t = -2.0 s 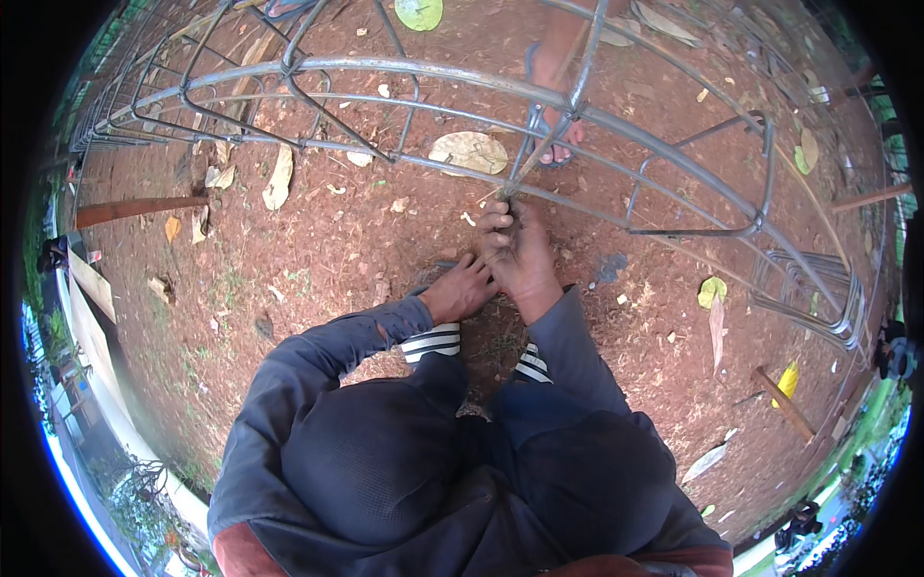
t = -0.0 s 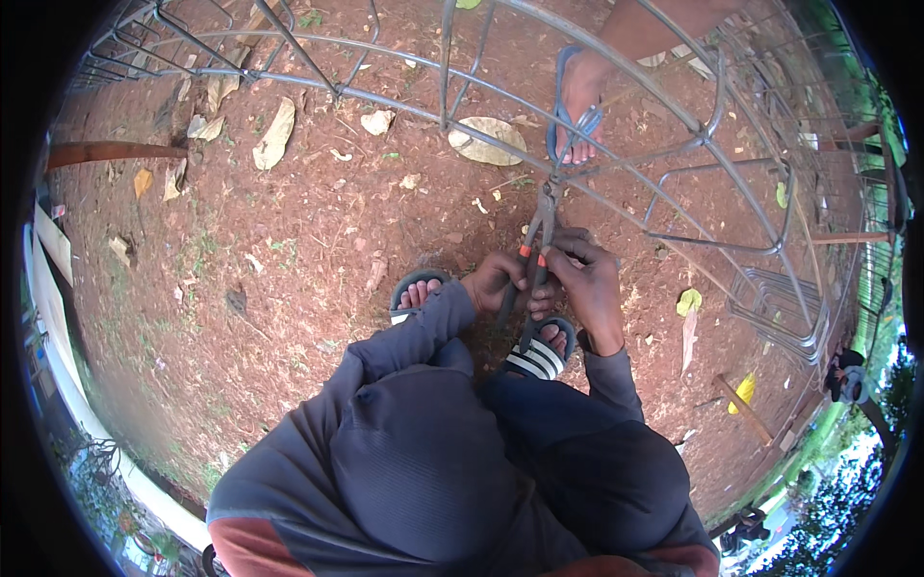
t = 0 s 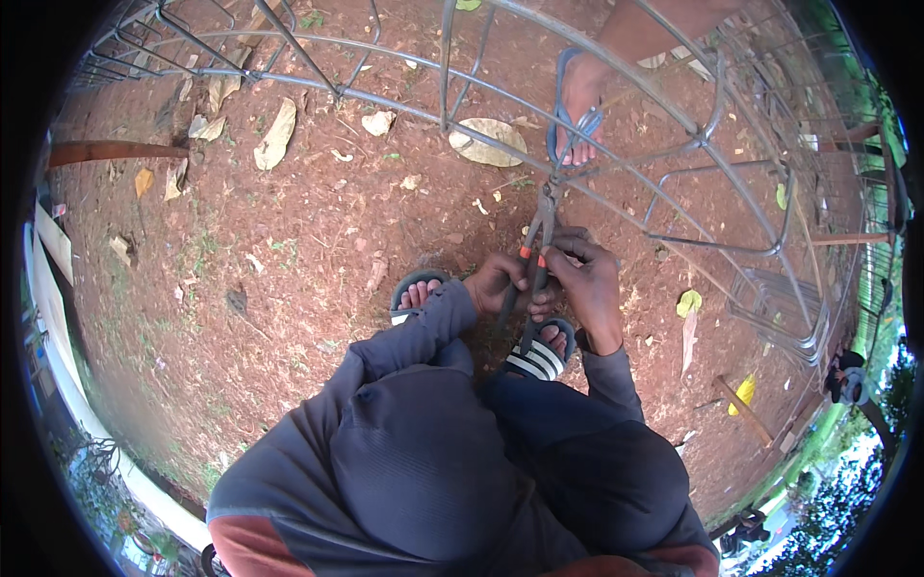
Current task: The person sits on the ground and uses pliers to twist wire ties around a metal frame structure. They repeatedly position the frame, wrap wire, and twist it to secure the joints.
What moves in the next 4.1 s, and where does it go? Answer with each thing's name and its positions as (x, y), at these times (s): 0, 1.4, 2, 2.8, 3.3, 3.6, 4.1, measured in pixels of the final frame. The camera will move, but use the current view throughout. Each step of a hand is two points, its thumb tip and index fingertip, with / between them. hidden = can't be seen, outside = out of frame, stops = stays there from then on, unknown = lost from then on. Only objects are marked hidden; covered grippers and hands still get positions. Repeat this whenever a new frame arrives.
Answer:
pliers with black and orange handles: (534, 252) (504, 242) (466, 223) (498, 231) (466, 217) (495, 238) (516, 241)
thin wire tie: (553, 177) (567, 179) (546, 172) (600, 183) (536, 162) (564, 173) (595, 175)
left hand: (513, 281)/(553, 276) (497, 300)/(496, 302) (447, 264)/(426, 241) (470, 316)/(453, 328) (441, 268)/(416, 254) (463, 345)/(457, 316) (479, 289)/(503, 308)
right hand: (552, 251)/(545, 248) (534, 223)/(495, 227) (462, 254)/(452, 224) (506, 262)/(435, 241) (434, 223)/(432, 232) (493, 237)/(478, 259) (509, 242)/(473, 240)

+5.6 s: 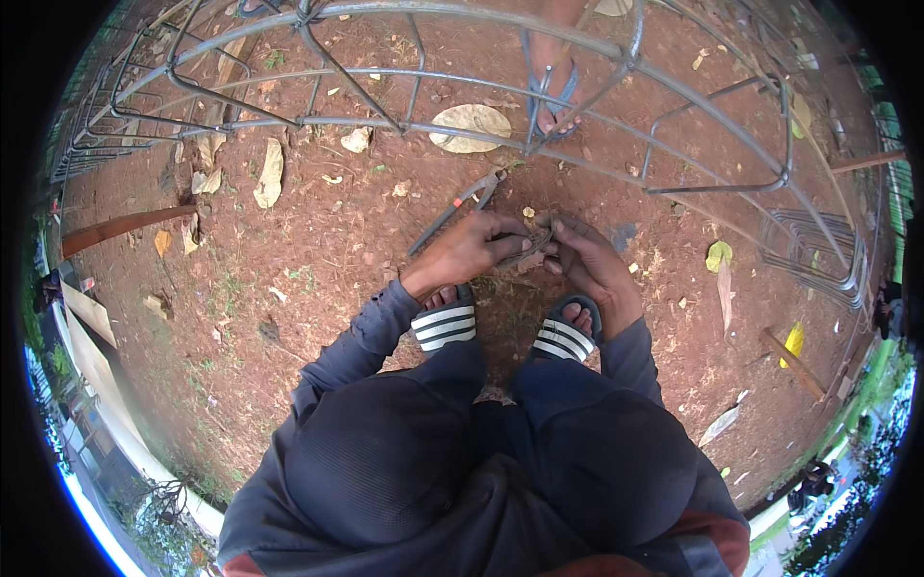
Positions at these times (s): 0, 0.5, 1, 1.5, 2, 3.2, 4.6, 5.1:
thin wire tie: (536, 242) (581, 258) (633, 255) (625, 279) (629, 242) (658, 189) (635, 200) (643, 191)
left hand: (524, 246)/(524, 244) (555, 232)/(562, 226) (602, 263)/(596, 236) (597, 300)/(584, 284) (594, 252)/(599, 251) (629, 161)/(635, 151) (602, 179)/(599, 184) (615, 166)/(609, 162)
right hand: (555, 228)/(537, 222) (626, 253)/(621, 238) (657, 236)/(653, 222) (621, 245)/(608, 237) (626, 220)/(616, 209) (632, 201)/(642, 193) (619, 211)/(637, 203) (628, 199)/(631, 190)

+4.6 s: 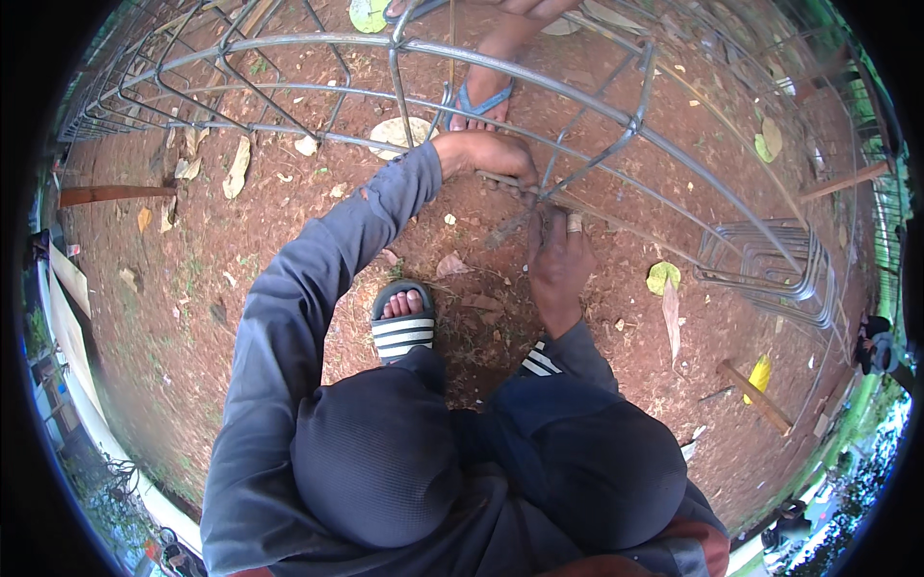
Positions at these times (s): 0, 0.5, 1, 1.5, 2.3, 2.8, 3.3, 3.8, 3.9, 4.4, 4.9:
pliers with black and orange handles: (388, 213) (388, 213) (388, 213) (388, 213) (388, 213) (388, 213) (384, 215) (383, 216) (392, 221) (506, 267) (525, 266)
thin wire tie: (539, 199) (547, 190) (550, 201) (581, 191) (564, 176) (545, 194) (547, 183) (547, 183) (547, 183) (547, 183) (551, 190)
left hand: (521, 187)/(523, 194) (530, 171)/(530, 170) (545, 212)/(542, 207) (550, 190)/(556, 191) (550, 180)/(549, 188) (535, 202)/(530, 199) (423, 221)/(410, 197) (383, 238)/(374, 215) (398, 239)/(389, 231) (484, 309)/(527, 285) (494, 304)/(542, 285)
right hand: (533, 216)/(551, 208) (545, 206)/(554, 200) (552, 199)/(574, 199) (609, 203)/(638, 174) (578, 175)/(587, 178) (577, 224)/(560, 229) (576, 243)/(583, 229) (587, 215)/(589, 202) (620, 205)/(628, 191) (559, 226)/(564, 211) (555, 220)/(556, 213)

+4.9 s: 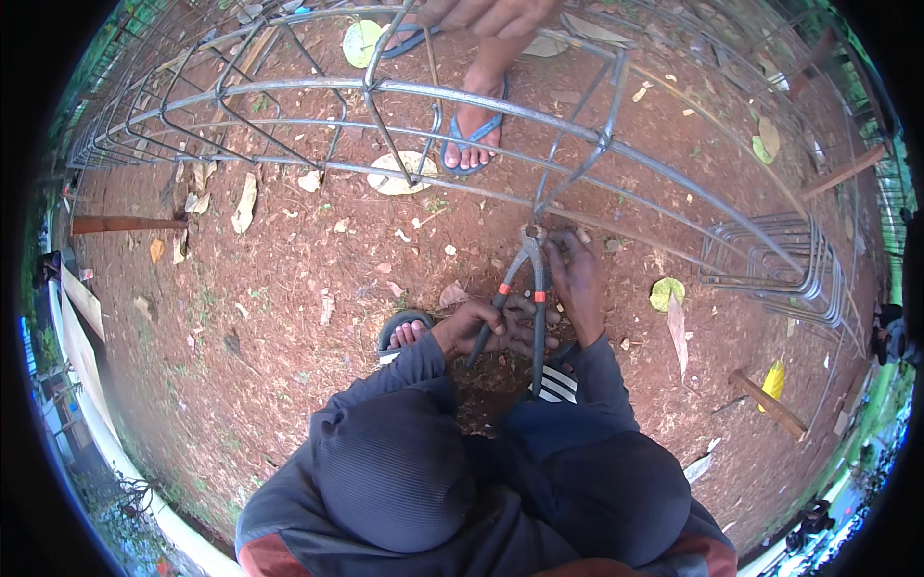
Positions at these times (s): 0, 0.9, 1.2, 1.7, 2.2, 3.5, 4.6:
pliers with black and orange handles: (521, 293) (512, 255) (499, 270) (518, 299) (515, 290) (513, 274) (480, 291)
left hand: (492, 332)/(539, 311) (510, 279)/(499, 257) (495, 312)/(474, 277) (492, 335)/(530, 341) (516, 345)/(522, 352) (512, 301)/(511, 318) (505, 294)/(507, 274)
right hand: (549, 245)/(550, 238) (492, 241)/(503, 244) (488, 236)/(492, 235) (546, 249)/(549, 262) (528, 300)/(500, 283) (485, 250)/(496, 271) (530, 262)/(512, 253)

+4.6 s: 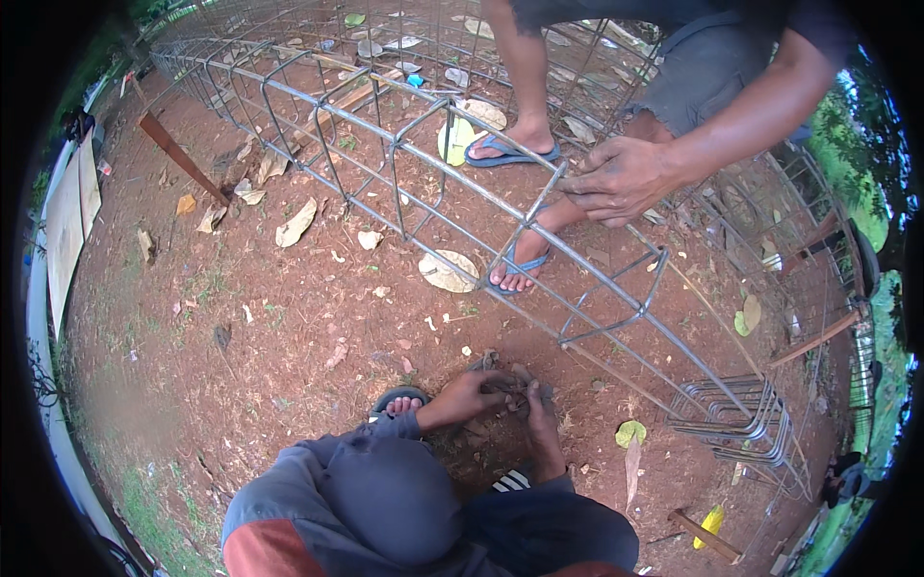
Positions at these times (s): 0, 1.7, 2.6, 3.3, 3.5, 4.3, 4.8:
rectangular steel stirrup: hidden hidden (739, 404) (702, 373) (691, 359) stops
thin wire tie: (517, 384) (498, 377) (485, 372) (486, 376) (482, 370) (592, 432) (606, 441)
left hand: (507, 399)/(511, 385) (503, 383)/(504, 384) (483, 380)/(479, 381) (491, 385)/(486, 389) (486, 383)/(484, 383) (590, 427)/(579, 443) (589, 459)/(588, 454)
right hand: (534, 380)/(518, 370) (601, 326)/(661, 250) (726, 434)/(765, 368) (710, 405)/(737, 329) (703, 395)/(727, 315) (587, 443)/(591, 418) (632, 431)/(625, 421)

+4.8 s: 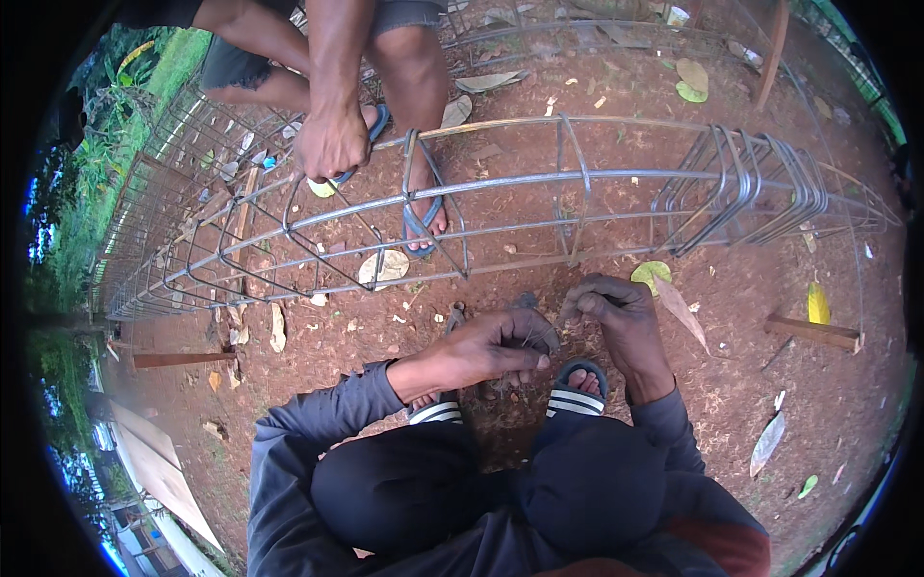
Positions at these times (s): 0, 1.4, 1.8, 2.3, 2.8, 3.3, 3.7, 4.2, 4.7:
thin wire tie: (557, 326) (594, 231) (583, 217) (579, 174) (560, 171) (507, 242) (544, 192) (569, 201) (576, 224)
left hand: (545, 357)/(552, 349) (592, 232)/(606, 242) (575, 247)/(575, 242) (547, 172)/(562, 158) (546, 160)/(550, 169) (481, 228)/(495, 220) (529, 192)/(540, 158) (544, 209)/(550, 197) (543, 271)/(555, 233)
right hand: (579, 299)/(569, 291) (614, 177)/(619, 162) (603, 179)/(602, 168) (577, 205)/(585, 163) (578, 206)/(580, 157) (586, 211)/(586, 160) (589, 211)/(587, 158) (596, 221)/(606, 193) (588, 221)/(615, 179)

